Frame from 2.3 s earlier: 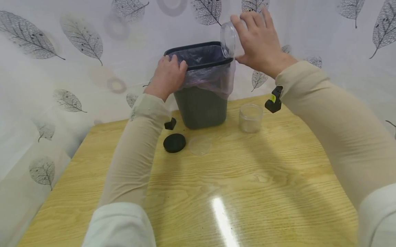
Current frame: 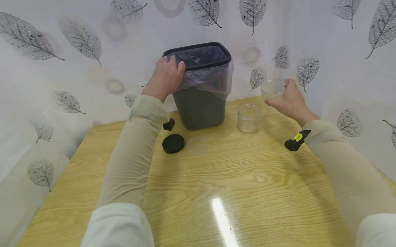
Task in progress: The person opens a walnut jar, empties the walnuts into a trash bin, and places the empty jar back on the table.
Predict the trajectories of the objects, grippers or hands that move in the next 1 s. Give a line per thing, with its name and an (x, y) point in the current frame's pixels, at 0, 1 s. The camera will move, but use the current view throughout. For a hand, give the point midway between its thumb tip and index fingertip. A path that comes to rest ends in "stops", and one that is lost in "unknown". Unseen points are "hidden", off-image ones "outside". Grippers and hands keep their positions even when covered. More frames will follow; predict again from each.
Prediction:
clear plastic jar: (274, 94) (274, 111)
right hand: (276, 89) (276, 104)

